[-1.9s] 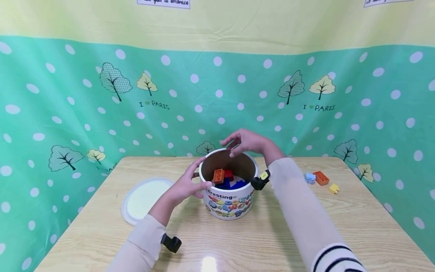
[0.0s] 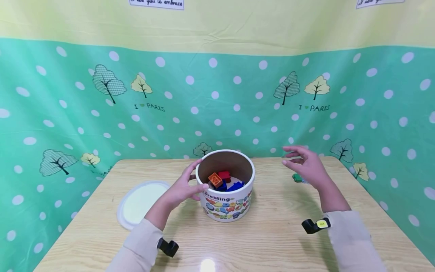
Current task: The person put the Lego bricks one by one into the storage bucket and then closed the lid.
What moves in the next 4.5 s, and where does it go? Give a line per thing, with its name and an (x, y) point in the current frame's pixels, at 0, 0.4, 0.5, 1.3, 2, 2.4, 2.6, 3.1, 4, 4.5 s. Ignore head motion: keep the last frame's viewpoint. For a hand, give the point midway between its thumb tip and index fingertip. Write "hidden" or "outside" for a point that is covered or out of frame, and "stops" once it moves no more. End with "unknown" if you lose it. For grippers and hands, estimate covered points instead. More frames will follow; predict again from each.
yellow Lego brick: (330, 188) (330, 188) (330, 188) (330, 188) (330, 188) (330, 187) (330, 188) (327, 187) (310, 181) (296, 173)
right hand: (282, 155) (297, 157) (301, 158) (321, 171) (327, 183) (328, 188) (327, 189) (327, 189) (310, 181) (295, 174)

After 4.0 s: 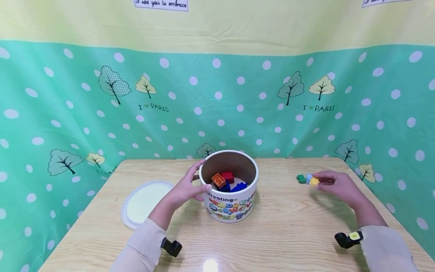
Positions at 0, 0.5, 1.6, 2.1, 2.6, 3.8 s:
yellow Lego brick: (314, 182) (300, 174) (263, 152) (248, 147) (238, 150) (233, 187)
right hand: (314, 182) (299, 175) (260, 154) (246, 148) (235, 150) (249, 147)

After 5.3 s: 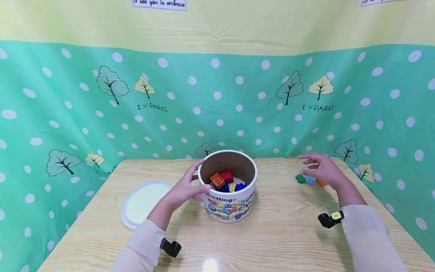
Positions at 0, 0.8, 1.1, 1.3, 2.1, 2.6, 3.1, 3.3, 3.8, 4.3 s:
light blue Lego brick: (310, 180) (310, 179) (310, 178) (309, 179) (308, 178) (295, 167) (278, 158) (271, 156) (256, 151) (240, 147)
right hand: (298, 165) (306, 178) (309, 178) (309, 179) (309, 179) (296, 168) (279, 159) (272, 157) (256, 151) (240, 147)

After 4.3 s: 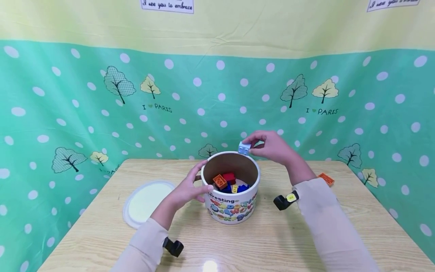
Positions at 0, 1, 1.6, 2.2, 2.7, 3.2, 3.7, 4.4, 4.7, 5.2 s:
light blue Lego brick: (244, 148) (238, 182) stops
right hand: (244, 148) (231, 149) (252, 147) (282, 154) (309, 162) (327, 169) (330, 176) (325, 180) (327, 181) (324, 182)

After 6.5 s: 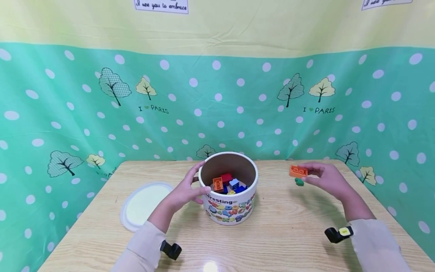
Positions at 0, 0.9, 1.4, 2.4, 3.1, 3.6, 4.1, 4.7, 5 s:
long orange Lego brick: (298, 172) (277, 162) (260, 156) (233, 153) (245, 186) stops
right hand: (299, 172) (277, 163) (259, 157) (232, 154) (235, 152) (258, 155) (275, 157) (297, 163) (302, 168)

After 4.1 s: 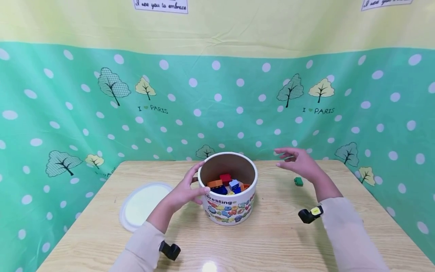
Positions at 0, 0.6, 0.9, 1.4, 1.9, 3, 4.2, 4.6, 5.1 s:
green Lego brick: (298, 181) (298, 181) (298, 181) (298, 181) (298, 180) (291, 176) (258, 154) (247, 151) (233, 151)
right hand: (274, 157) (296, 164) (301, 168) (300, 178) (298, 182) (289, 177) (255, 155) (244, 152) (230, 153)

